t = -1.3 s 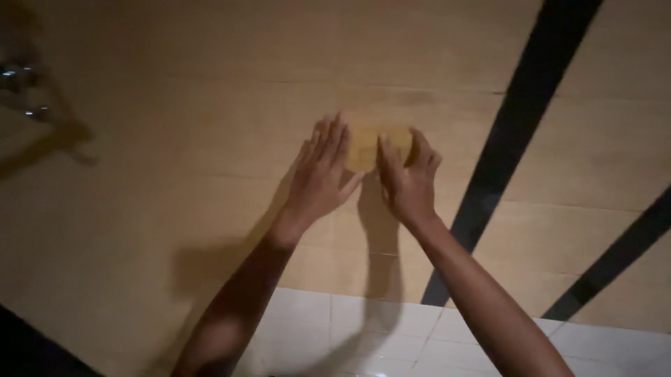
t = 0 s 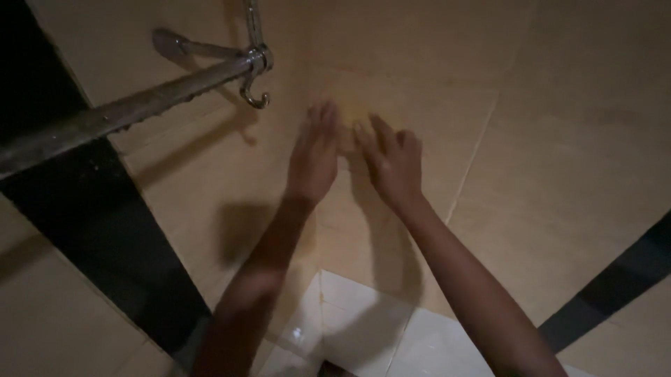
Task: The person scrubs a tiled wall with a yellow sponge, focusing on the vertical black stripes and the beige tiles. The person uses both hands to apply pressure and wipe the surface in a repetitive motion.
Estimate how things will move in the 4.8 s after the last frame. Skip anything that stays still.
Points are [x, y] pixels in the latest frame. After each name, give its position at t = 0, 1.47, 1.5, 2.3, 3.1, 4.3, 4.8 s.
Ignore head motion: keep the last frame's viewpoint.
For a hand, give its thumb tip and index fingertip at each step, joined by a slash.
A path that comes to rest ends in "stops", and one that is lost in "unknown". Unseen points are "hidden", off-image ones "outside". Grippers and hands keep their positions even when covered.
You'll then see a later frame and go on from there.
yellow sponge: [356, 130] [470, 275] [469, 279] [500, 259] [474, 323] [492, 333] [509, 288]
left hand: [325, 143]/[332, 108] [447, 290]/[455, 264] [447, 297]/[455, 270] [480, 282]/[486, 254] [462, 350]/[464, 320] [477, 369]/[481, 329] [492, 320]/[496, 281]
right hand: [369, 149]/[356, 126] [466, 302]/[475, 282] [467, 307]/[474, 287] [507, 278]/[523, 265] [484, 342]/[498, 332] [504, 351]/[518, 338] [522, 304]/[540, 292]

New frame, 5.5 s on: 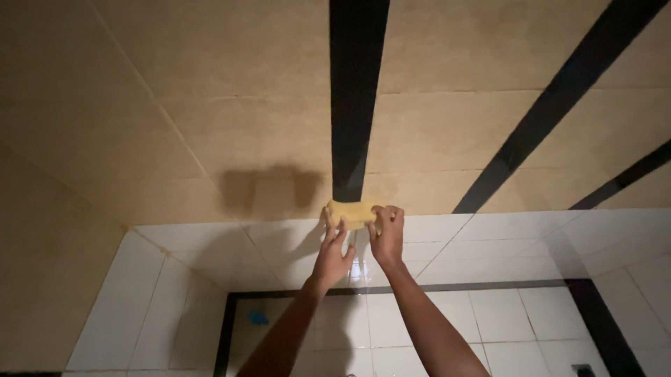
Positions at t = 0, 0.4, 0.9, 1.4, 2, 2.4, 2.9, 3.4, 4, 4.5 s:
yellow sponge: [353, 215] [378, 165] [380, 196] [387, 196] [399, 204] [426, 218] [454, 205] [430, 226] [433, 203] [428, 213]
left hand: [352, 246]/[344, 216] [370, 207]/[362, 170] [370, 234]/[366, 201] [375, 238]/[369, 200] [381, 251]/[379, 212] [413, 262]/[408, 225] [435, 251]/[434, 210] [415, 264]/[414, 230] [420, 241]/[413, 208] [416, 251]/[411, 217]
right hand: [371, 224]/[374, 209] [391, 175]/[401, 161] [393, 207]/[399, 192] [401, 205]/[408, 191] [411, 214]/[417, 199] [438, 228]/[448, 211] [463, 218]/[479, 199] [440, 237]/[451, 221] [442, 214]/[455, 198] [441, 219]/[449, 206]

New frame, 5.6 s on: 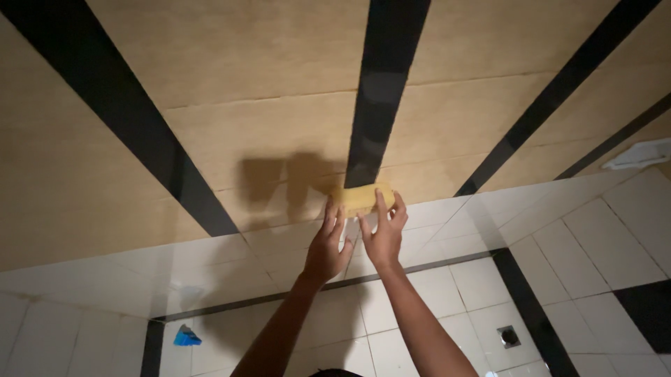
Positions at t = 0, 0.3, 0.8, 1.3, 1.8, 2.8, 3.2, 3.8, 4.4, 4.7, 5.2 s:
yellow sponge: [363, 199] [366, 203] [404, 165] [392, 197] [400, 194] [414, 176] [398, 204] [417, 152] [410, 196] [438, 169] [471, 156]
left hand: [349, 239]/[341, 205] [352, 246]/[343, 209] [392, 218]/[382, 172] [375, 239]/[370, 202] [383, 243]/[380, 202] [396, 222]/[392, 183] [383, 244]/[381, 213] [403, 198]/[395, 158] [397, 234]/[394, 199] [419, 206]/[418, 169] [444, 195]/[451, 158]
right hand: [359, 216]/[378, 190] [364, 215]/[378, 192] [404, 179]/[425, 155] [390, 209]/[403, 188] [399, 207]/[413, 186] [413, 191]/[430, 168] [401, 215]/[415, 197] [418, 168]/[437, 141] [414, 204]/[427, 185] [440, 178]/[457, 157] [471, 170]/[496, 147]

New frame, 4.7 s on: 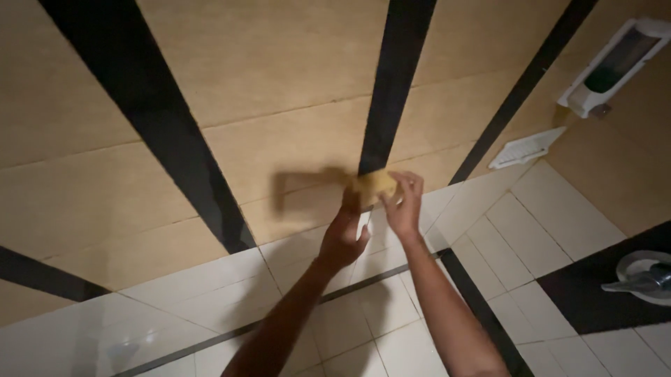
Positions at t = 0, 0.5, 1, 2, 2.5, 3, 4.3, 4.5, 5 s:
yellow sponge: [375, 187] [404, 171] [400, 165] [315, 138] [227, 155] [174, 172] [225, 116] [217, 42] [269, 52]
left hand: [364, 226]/[355, 192] [387, 210]/[384, 176] [394, 216]/[384, 174] [315, 187]/[285, 149] [233, 194]/[187, 164] [192, 207]/[136, 176] [237, 160]/[192, 120] [235, 105]/[171, 40] [275, 110]/[231, 51]
right hand: [380, 195]/[390, 173] [407, 183]/[424, 158] [411, 173]/[426, 150] [327, 168]/[338, 125] [238, 188]/[247, 148] [204, 184]/[181, 169] [261, 135]/[238, 112] [257, 76]/[235, 40] [302, 88]/[283, 47]

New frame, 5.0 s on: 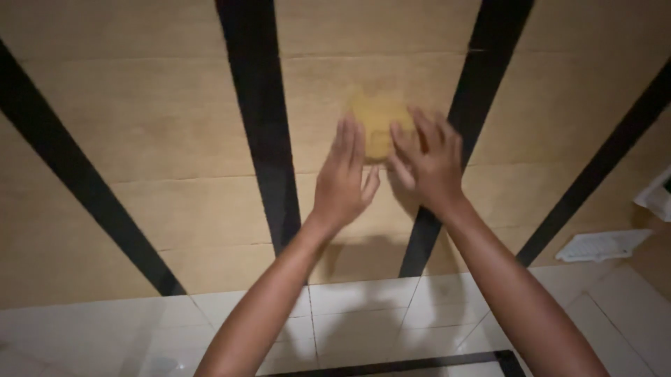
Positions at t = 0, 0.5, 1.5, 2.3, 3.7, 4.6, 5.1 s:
yellow sponge: [382, 126] [430, 107] [482, 148] [479, 199] [301, 263] [297, 288] [318, 320]
left hand: [376, 168]/[357, 123] [422, 167]/[410, 115] [461, 201]/[463, 156] [457, 238]/[462, 202] [300, 302]/[272, 272] [290, 319]/[264, 281] [304, 348]/[277, 310]
right hand: [399, 153]/[394, 123] [451, 139]/[440, 103] [481, 173]/[499, 147] [472, 224]/[493, 199] [307, 280]/[301, 263] [312, 310]/[305, 286] [321, 343]/[338, 310]

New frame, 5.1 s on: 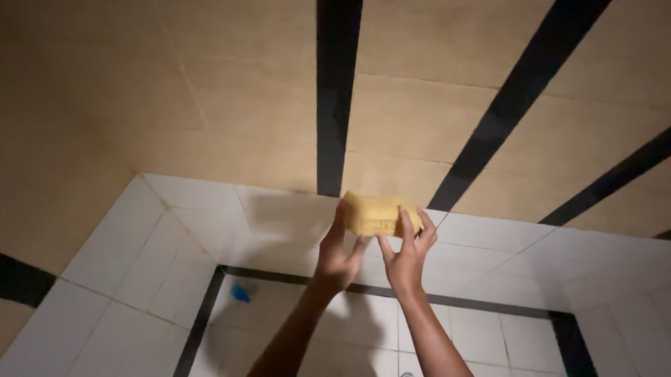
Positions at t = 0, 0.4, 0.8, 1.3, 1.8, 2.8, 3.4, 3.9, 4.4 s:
yellow sponge: [381, 216] [376, 226] [364, 226] [419, 128] [412, 156] [380, 125] [382, 146] [404, 129] [379, 172]
left hand: [365, 237]/[343, 200] [358, 253]/[339, 211] [350, 254]/[331, 216] [400, 157]/[376, 111] [400, 182]/[383, 145] [359, 161]/[350, 120] [366, 186]/[355, 143] [381, 165]/[376, 119] [362, 206]/[353, 165]
right hand: [378, 238]/[401, 210] [374, 249]/[398, 218] [371, 246]/[390, 219] [424, 150]/[444, 121] [419, 174]/[431, 154] [387, 147]/[400, 124] [395, 159]/[405, 141] [411, 153]/[426, 134] [388, 184]/[399, 167]

